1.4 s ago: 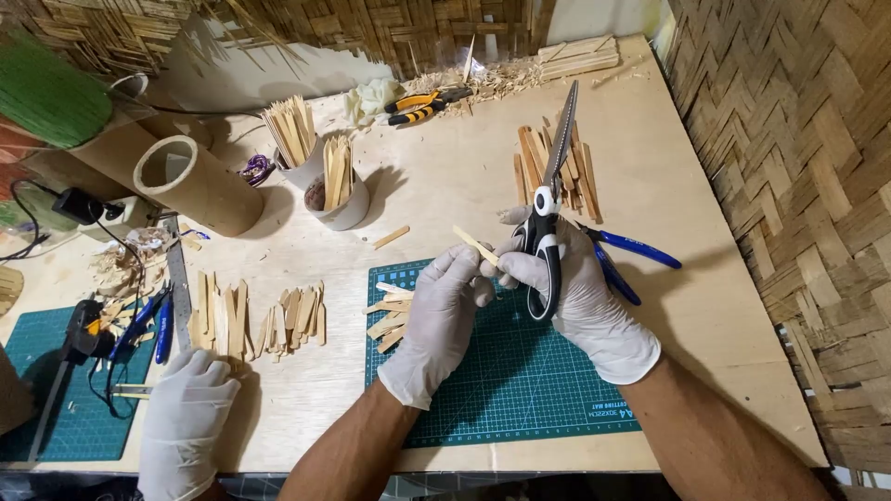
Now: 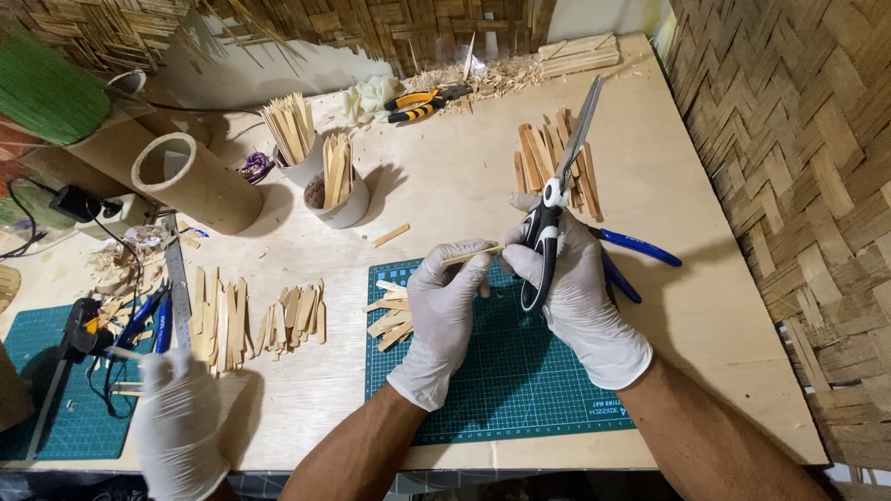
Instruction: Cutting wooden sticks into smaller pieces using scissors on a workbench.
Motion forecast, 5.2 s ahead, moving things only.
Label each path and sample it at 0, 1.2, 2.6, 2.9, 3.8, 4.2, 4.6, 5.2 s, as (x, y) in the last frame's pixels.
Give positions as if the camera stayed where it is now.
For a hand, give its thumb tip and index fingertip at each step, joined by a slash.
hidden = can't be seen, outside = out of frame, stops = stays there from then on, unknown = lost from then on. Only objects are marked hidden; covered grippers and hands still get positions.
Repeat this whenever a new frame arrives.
black and white scissors: (553, 196) (543, 196) (555, 193) (552, 194) (540, 207) (542, 200) (534, 200) (535, 200)
short flat pale wooden stick: (473, 255) (474, 254) (486, 262) (493, 258) (481, 273) (491, 272) (500, 271) (498, 274)
left hand: (491, 252)/(486, 241) (485, 252)/(490, 254) (497, 261)/(495, 253) (494, 256)/(496, 246) (501, 274)/(495, 266) (513, 274)/(505, 263) (514, 273)/(505, 265) (506, 275)/(500, 269)
right hand: (497, 248)/(510, 208) (510, 265)/(496, 214) (507, 250)/(517, 225) (501, 257)/(514, 234) (500, 263)/(498, 218) (511, 262)/(507, 214) (511, 267)/(504, 224) (509, 273)/(501, 230)

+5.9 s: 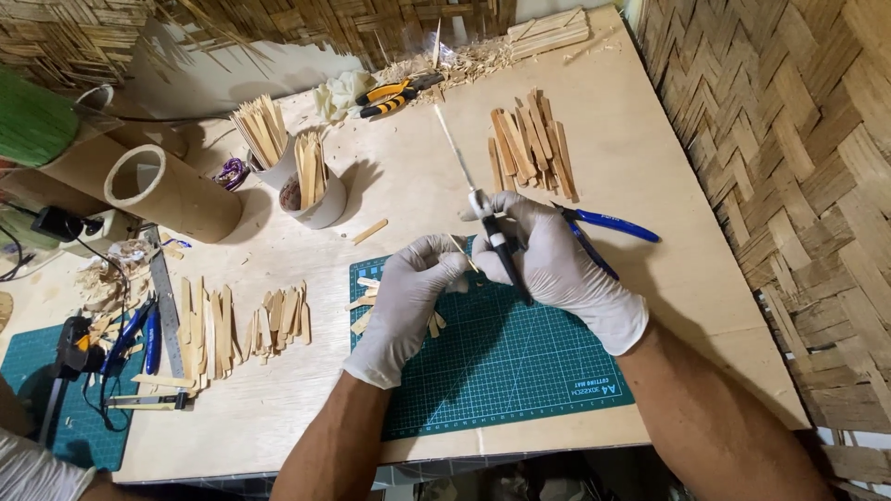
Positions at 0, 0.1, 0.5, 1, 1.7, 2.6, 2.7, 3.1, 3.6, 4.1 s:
black and white scissors: (480, 206) (472, 216) (473, 211) (476, 204) (508, 181) (490, 202) (488, 208) (487, 197) (491, 194) (484, 205)
short flat pale wooden stick: (465, 253) (461, 252) (459, 247) (414, 228) (450, 246) stops
left hand: (471, 253)/(465, 250) (466, 245)/(468, 251) (482, 252)/(472, 238) (421, 228)/(416, 215) (464, 250)/(457, 239) (459, 241)/(454, 237) (454, 239)/(456, 235) (462, 247)/(455, 239) (465, 253)/(457, 245) (455, 242)/(436, 206)
right hand: (472, 260)/(466, 217) (469, 262)/(465, 225) (475, 243)/(467, 205) (468, 244)/(473, 208) (470, 237)/(483, 189) (470, 259)/(474, 197) (468, 256)/(465, 201) (471, 255)/(466, 205) (463, 251)/(471, 196) (468, 261)/(471, 205)

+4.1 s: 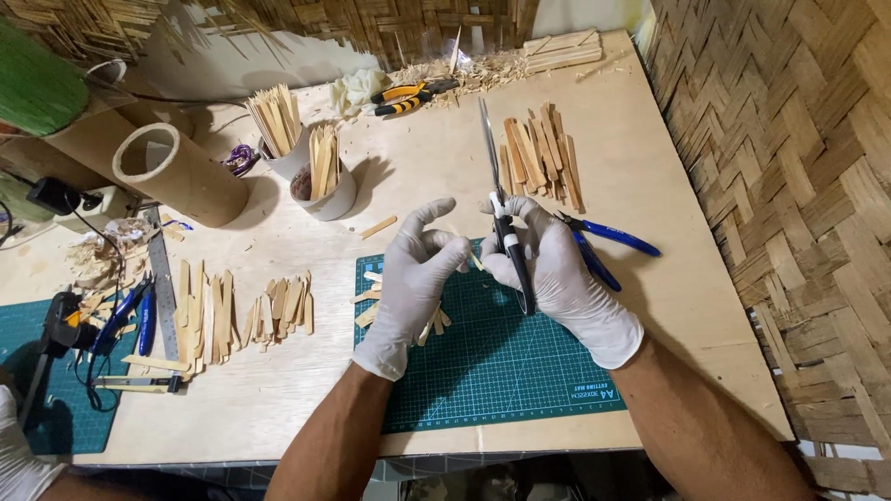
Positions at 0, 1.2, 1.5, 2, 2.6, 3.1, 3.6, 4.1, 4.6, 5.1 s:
black and white scissors: (500, 207) (530, 185) (541, 174) (539, 176) (495, 201) (512, 192) (497, 207) (517, 185) (489, 208) (512, 195)
short flat pale wooden stick: (466, 249) (488, 244) (483, 240) (490, 241) (481, 257) (481, 257) (477, 242) (474, 244) (455, 247) (468, 231)
left hand: (473, 240)/(454, 205) (493, 257)/(491, 253) (491, 253)/(485, 247) (498, 260)/(491, 246) (497, 268)/(490, 243) (481, 244)/(492, 249) (486, 265)/(487, 238) (474, 249)/(477, 249) (471, 242)/(466, 244) (488, 243)/(483, 248)
right hand: (481, 260)/(487, 207) (500, 230)/(524, 176) (497, 221)/(515, 186) (496, 229)/(517, 182) (471, 266)/(493, 202) (486, 253)/(497, 207) (494, 236)/(506, 183) (491, 236)/(504, 189) (471, 256)/(478, 209) (483, 246)/(495, 201)

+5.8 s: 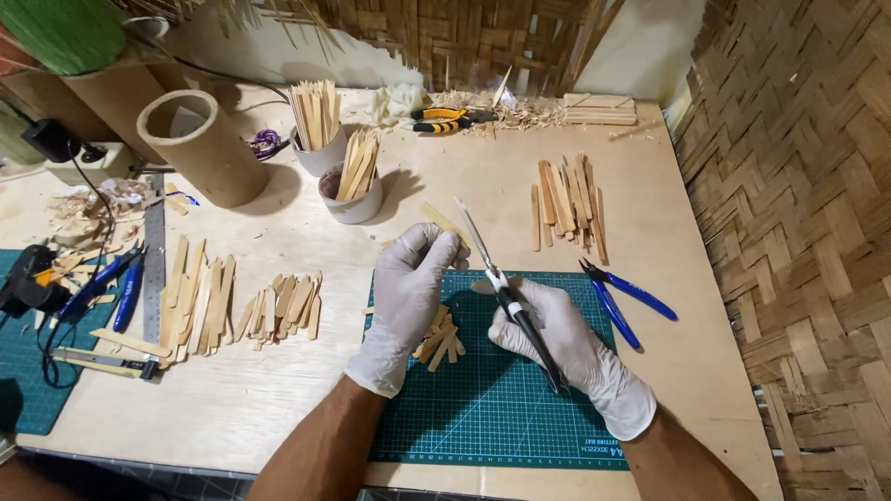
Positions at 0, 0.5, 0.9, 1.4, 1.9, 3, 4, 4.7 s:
short flat pale wooden stick: (444, 223) (457, 229) (460, 233) (459, 235) (457, 236) hidden hidden hidden
left hand: (458, 234)/(465, 247) (470, 241)/(474, 257) (471, 242)/(477, 260) (473, 243)/(479, 263) (472, 244)/(477, 263) (492, 247)/(493, 262) (480, 249)/(481, 263) (486, 247)/(487, 254)
right hand: (482, 331)/(484, 303) (483, 330)/(482, 293) (484, 328)/(479, 293) (484, 330)/(482, 298) (473, 330)/(478, 295) (479, 326)/(497, 279) (490, 321)/(493, 276) (495, 311)/(504, 270)

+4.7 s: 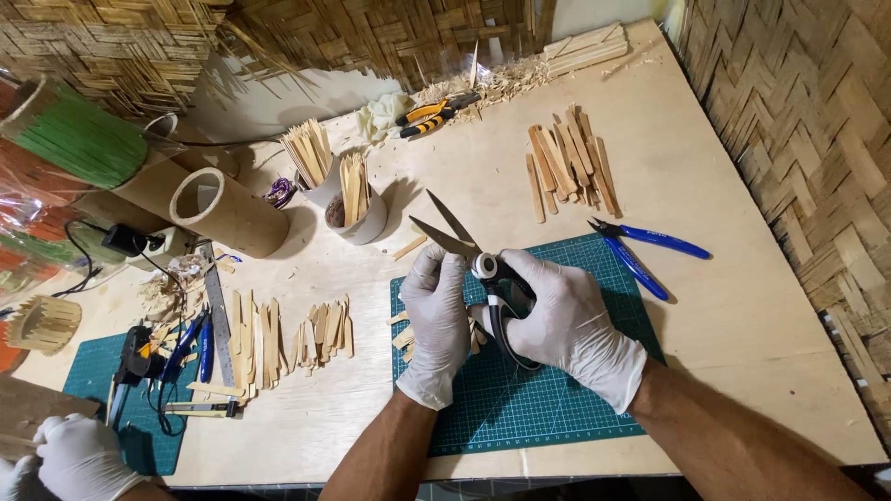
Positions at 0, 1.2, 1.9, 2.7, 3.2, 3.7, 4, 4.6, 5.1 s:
black and white scissors: (484, 266) (533, 216) (547, 207) (496, 263) stops
short flat pale wooden stick: hidden (500, 245) (502, 232) (445, 214) (449, 217) (452, 218) (450, 218) (452, 220) (444, 212)
left hand: (465, 241)/(469, 247) (504, 261)/(502, 259) (510, 260)/(513, 258) (458, 237)/(459, 241) (462, 242)/(464, 246) (464, 243)/(465, 247) (465, 243)/(466, 249) (464, 243)/(464, 249) (456, 235)/(459, 236)
right hand: (490, 300)/(486, 258) (512, 261)/(514, 215) (520, 253)/(523, 208) (497, 307)/(485, 270) (499, 316)/(486, 270) (501, 313)/(493, 273) (495, 315)/(491, 281) (491, 318)/(488, 287) (493, 321)/(486, 257)

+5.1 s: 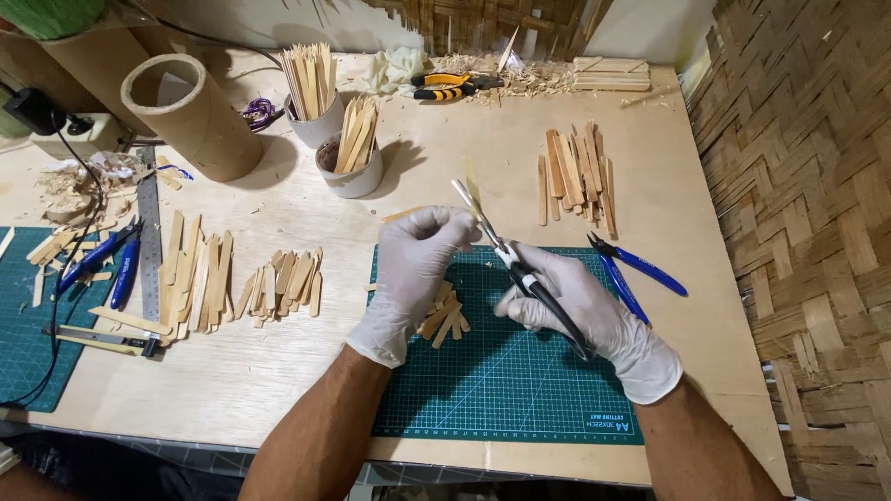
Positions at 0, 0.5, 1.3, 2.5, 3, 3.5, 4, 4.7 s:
black and white scissors: (507, 255) (611, 192) (635, 191) (632, 191) (618, 192) (619, 188) (600, 190) (562, 202)
short flat pale wooden stick: (472, 186) (530, 239) (551, 253) (547, 248) (536, 251) (503, 219) (405, 212) (409, 218)
left hand: (479, 213)/(479, 216) (521, 265)/(519, 264) (530, 276)/(540, 252) (525, 263)/(533, 249) (523, 265)/(526, 259) (480, 231)/(484, 222) (382, 212)/(378, 204) (431, 288)/(439, 271)
right hand: (498, 310)/(494, 245) (550, 239)/(569, 196) (566, 232)/(591, 199) (560, 228)/(587, 197) (550, 234)/(573, 201) (558, 228)/(583, 194) (552, 229)/(579, 195) (529, 242)/(550, 207)

